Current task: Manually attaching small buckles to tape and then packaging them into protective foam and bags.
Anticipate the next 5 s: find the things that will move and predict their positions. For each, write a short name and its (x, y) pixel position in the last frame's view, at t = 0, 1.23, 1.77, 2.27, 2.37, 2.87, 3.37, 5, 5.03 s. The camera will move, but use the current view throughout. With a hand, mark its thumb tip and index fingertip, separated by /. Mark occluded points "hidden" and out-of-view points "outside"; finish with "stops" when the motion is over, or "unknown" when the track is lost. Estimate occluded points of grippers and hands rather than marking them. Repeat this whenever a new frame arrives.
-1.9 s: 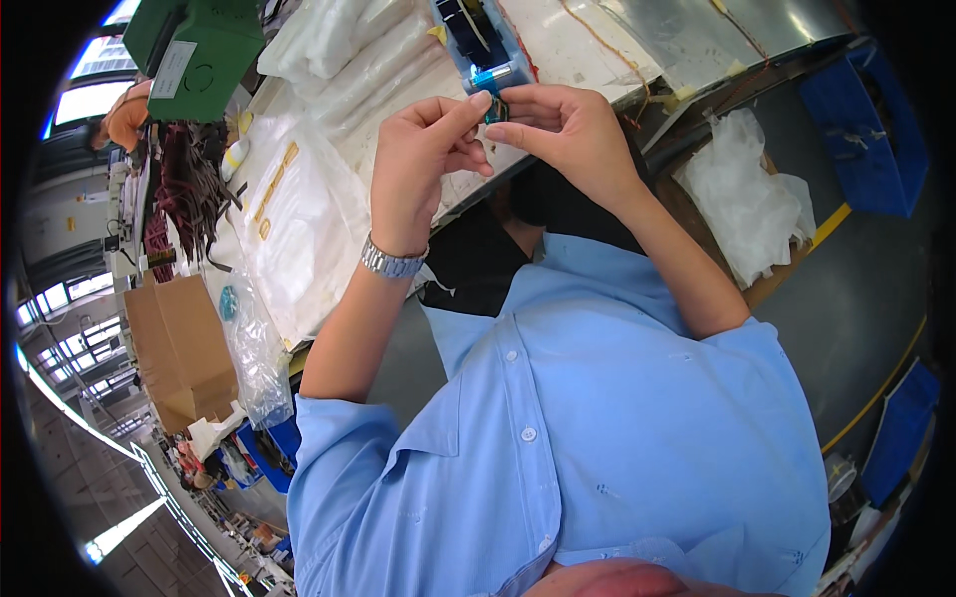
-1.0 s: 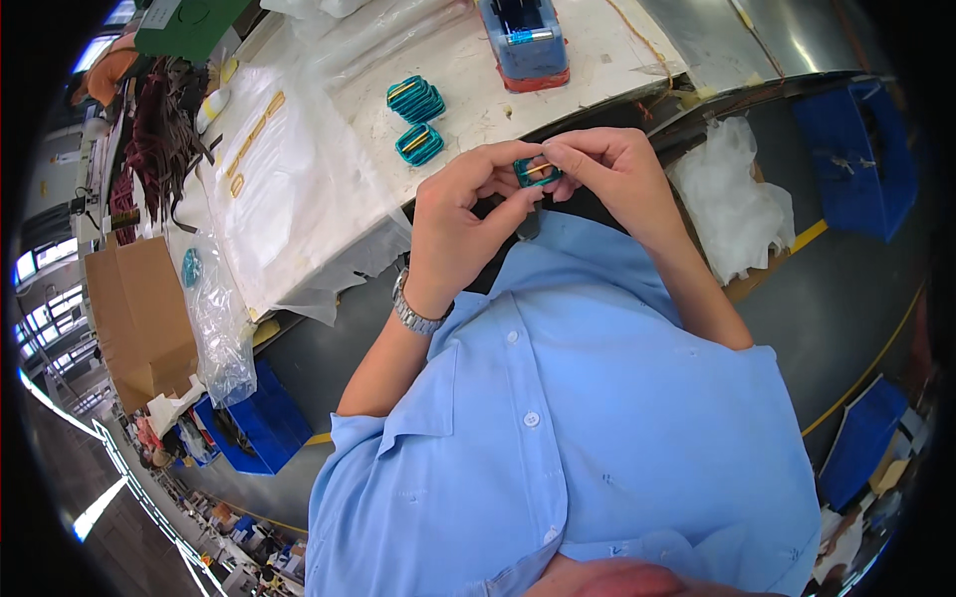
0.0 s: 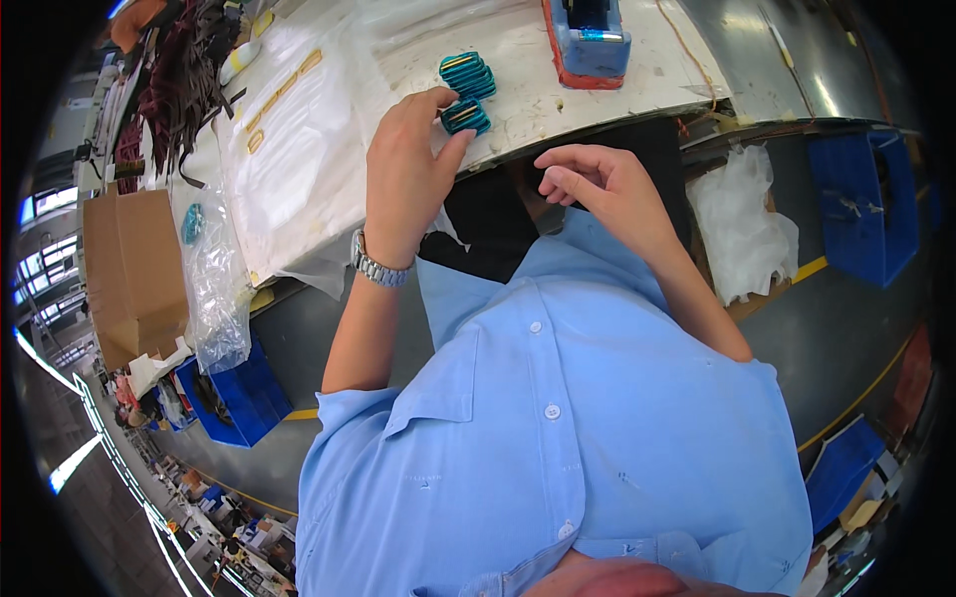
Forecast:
gold rectangular buckle: (255, 142) (255, 142) (255, 142) (255, 142) (255, 142) (249, 138) (243, 135) (588, 171) (588, 172)
blue translucent tape strip: hidden (581, 24) (590, 106) (599, 107) (606, 102) (603, 105) (601, 104) (588, 105) (588, 106)
left hand: (466, 129)/(455, 98) (575, 5)/outside outside (361, 70)/(361, 64) (318, 101)/(318, 96) (255, 139)/(253, 139) (239, 143)/(234, 141) (592, 161)/(589, 177) (592, 161)/(589, 176)
right hand: (553, 172)/(539, 167) (585, 21)/(584, 26) (596, 181)/(597, 187) (602, 180)/(595, 189) (610, 177)/(601, 185) (612, 179)/(598, 179) (609, 179)/(596, 182) (601, 197)/(584, 177) (601, 197)/(584, 177)

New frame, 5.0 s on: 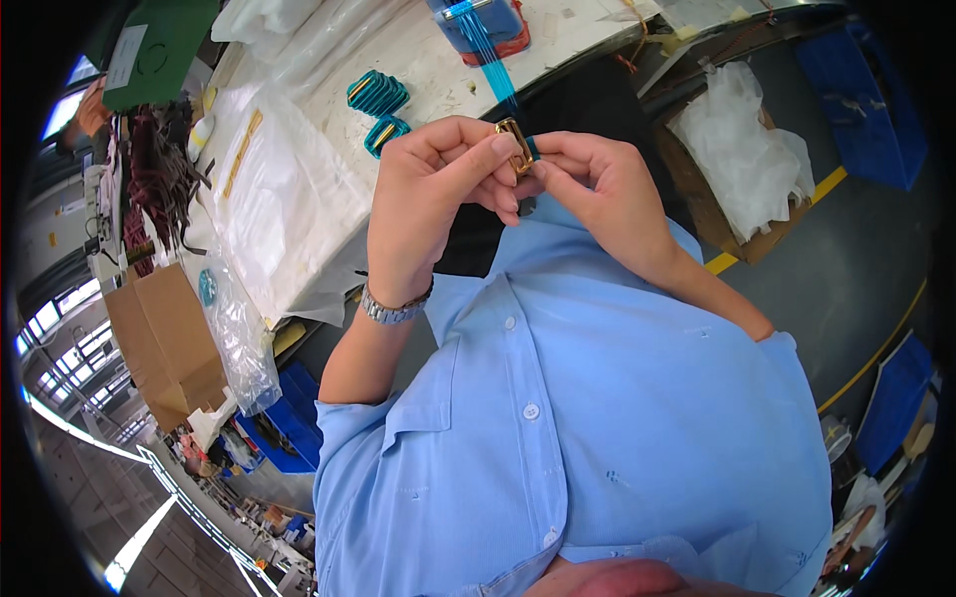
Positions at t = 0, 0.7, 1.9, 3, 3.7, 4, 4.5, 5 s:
gold rectangular buckle: (514, 146) (508, 132) (526, 123) (505, 86) (483, 62) (478, 56) (480, 56) (478, 41)
blue translucent tape strip: (497, 78) (487, 68) (498, 64) (489, 49) (474, 33) (470, 26) stops
left hand: (506, 136)/(514, 151) (512, 128)/(517, 144) (515, 115)/(529, 131) (504, 92)/(509, 94) (468, 48)/(469, 76) (473, 50)/(467, 68) (479, 82)/(470, 66) (473, 56)/(466, 47)
right hand: (540, 167)/(520, 151) (524, 153)/(513, 147) (535, 153)/(525, 152) (516, 94)/(501, 90) (493, 86)/(479, 37) (489, 82)/(476, 37) (488, 82)/(477, 34) (481, 64)/(475, 36)

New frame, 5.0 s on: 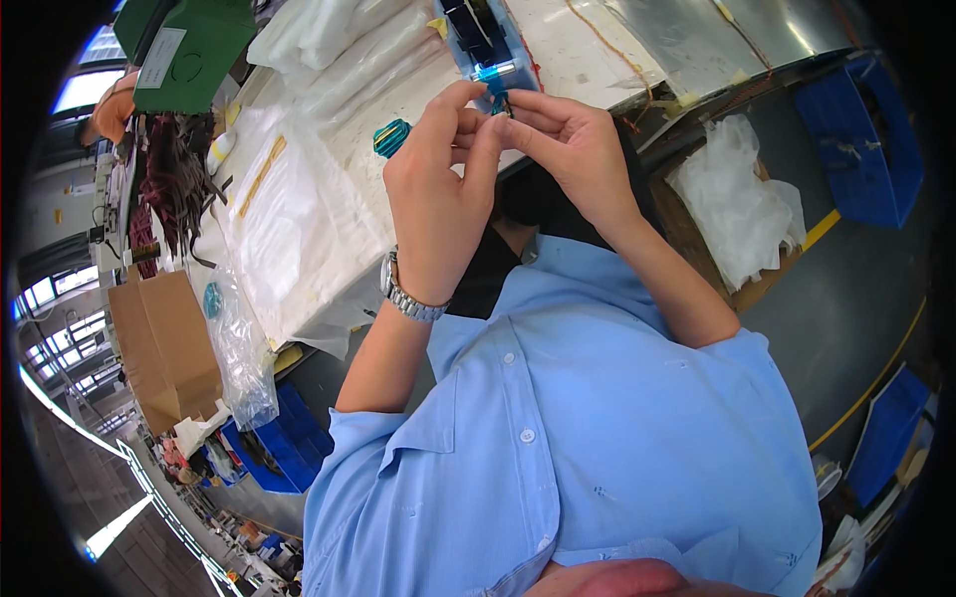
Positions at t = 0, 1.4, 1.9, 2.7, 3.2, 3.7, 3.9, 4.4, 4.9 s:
gold rectangular buckle: (500, 104) (405, 181) stops
gold rectangular buckle: (245, 209) (245, 209) (245, 209) (245, 209) (255, 176) (266, 146) (264, 143) (523, 229) (529, 225)
left hand: (495, 120)/(489, 109) (412, 205)/(394, 175) (418, 140)/(410, 116) (458, 1)/outside (251, 161)/(250, 158) (263, 149)/(260, 147) (258, 150)/(262, 148) (517, 226)/(522, 231) (528, 216)/(530, 227)
right hand: (501, 126)/(497, 96) (473, 209)/(456, 163) (495, 49)/(520, 55) (543, 219)/(550, 226) (552, 218)/(553, 228) (544, 227)/(542, 229) (546, 227)/(542, 227) (548, 236)/(542, 229) (552, 238)/(534, 223)

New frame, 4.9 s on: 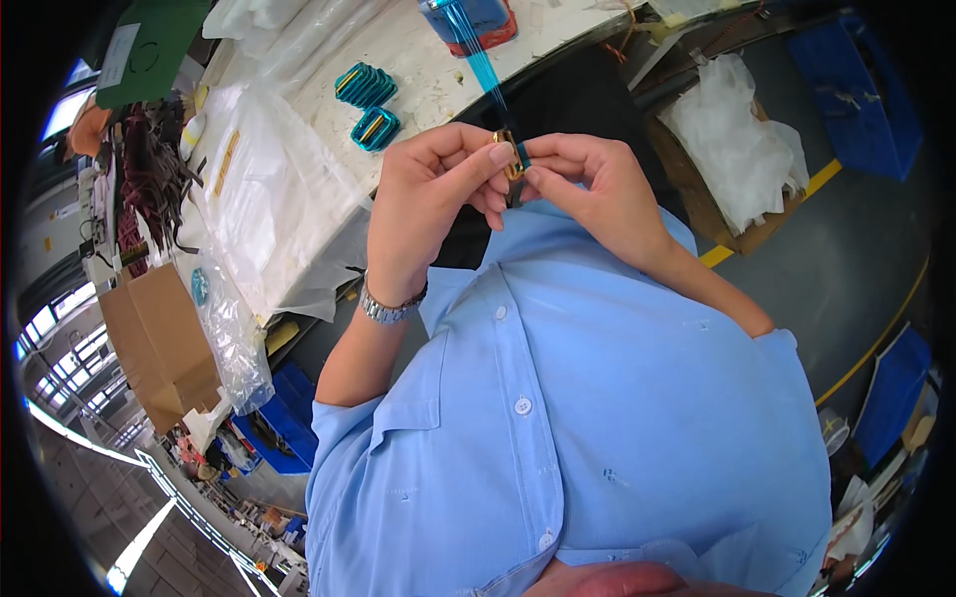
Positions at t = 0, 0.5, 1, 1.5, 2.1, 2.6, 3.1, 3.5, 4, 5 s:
gold rectangular buckle: (508, 155) (510, 153) (512, 143) (524, 141) (510, 133) (506, 111) (495, 95) (488, 87) (482, 76) (468, 52)
blue translucent tape strip: (485, 75) (485, 75) (487, 71) (489, 69) (487, 65) (484, 56) (476, 51) (471, 40) (464, 31) (461, 25)
left hand: (504, 143)/(509, 157) (508, 147)/(510, 158) (508, 137)/(514, 150) (516, 134)/(531, 132) (503, 129)/(520, 142) (498, 124)/(511, 136) (492, 118)/(494, 112) (482, 80)/(486, 100) (474, 65)/(472, 95) (448, 85)/(452, 80)
right hand: (535, 168)/(514, 155) (532, 167)/(513, 158) (518, 167)/(512, 156) (534, 164)/(521, 154) (519, 166)/(521, 155) (506, 131)/(499, 105) (504, 112)/(493, 107) (512, 109)/(494, 109) (493, 113)/(480, 82) (467, 80)/(469, 61)

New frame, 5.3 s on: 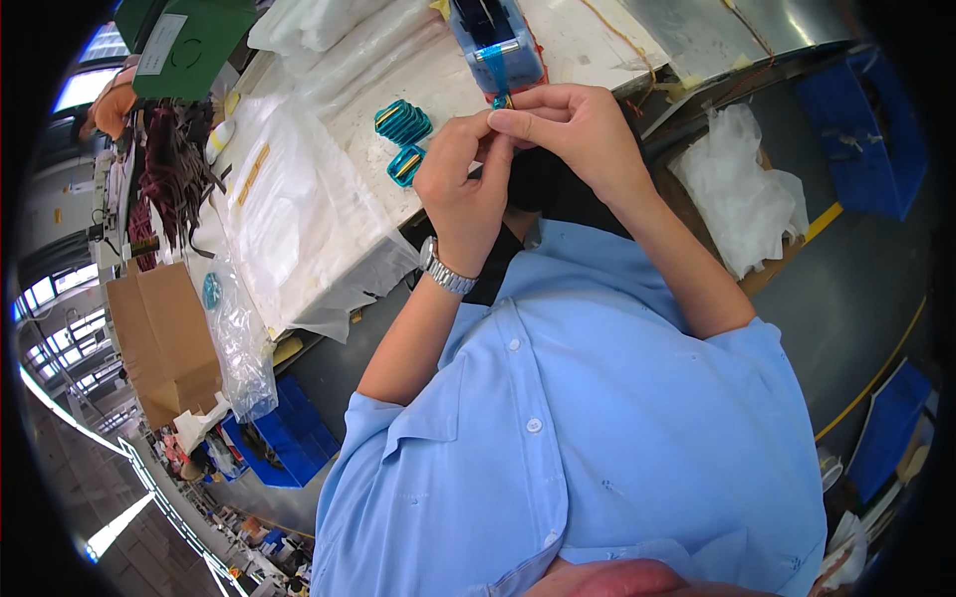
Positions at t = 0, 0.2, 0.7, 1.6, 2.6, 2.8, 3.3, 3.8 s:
gold rectangular buckle: (502, 104) (505, 100) (507, 88) (498, 175) (417, 159) hidden hidden hidden
short stack of blue-taped buckles: (406, 167) (406, 167) (406, 167) (406, 167) (417, 164) (422, 159) (428, 157) (402, 167)
left hand: (506, 130)/(501, 118) (504, 124)/(503, 117) (508, 103)/(509, 94) (488, 184)/(503, 185) (423, 174)/(396, 157) (413, 161)/(396, 149) (436, 173)/(418, 152) (423, 180)/(390, 149)
right hand: (500, 121)/(498, 111) (503, 116)/(501, 108) (525, 107)/(504, 80) (509, 197)/(487, 144) (433, 151)/(442, 142) (433, 152)/(442, 146) (449, 158)/(445, 147) (430, 149)/(423, 131)

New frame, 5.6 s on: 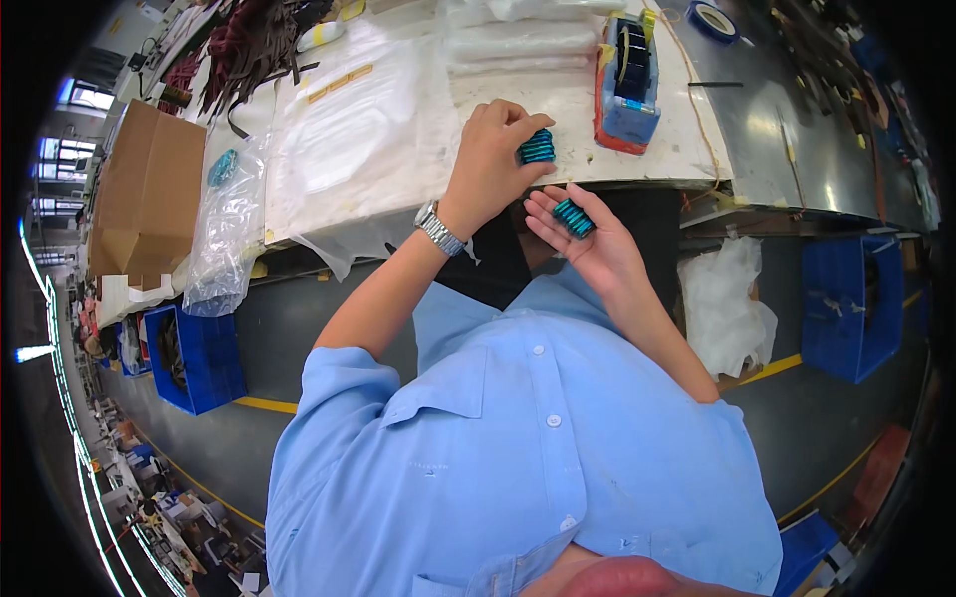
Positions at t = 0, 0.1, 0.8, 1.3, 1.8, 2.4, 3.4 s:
short stack of blue-taped buckles: (574, 218) (575, 221) (564, 188) (562, 171) (550, 148) (538, 168) (206, 336)
tall stack of blue-taped buckles: (536, 146) (534, 145) (543, 142) (548, 136) (533, 121) (528, 128) (211, 310)
left hand: (543, 163)/(547, 120) (547, 169)/(546, 124) (550, 159)/(548, 118) (557, 155)/(541, 106) (554, 164)/(533, 97) (539, 186)/(514, 108) (198, 342)/(198, 308)
right hand: (574, 188)/(546, 192) (577, 188)/(550, 192) (571, 154)/(543, 153) (565, 127)/(544, 128) (567, 107)/(531, 118) (529, 89)/(510, 108) (226, 271)/(186, 215)

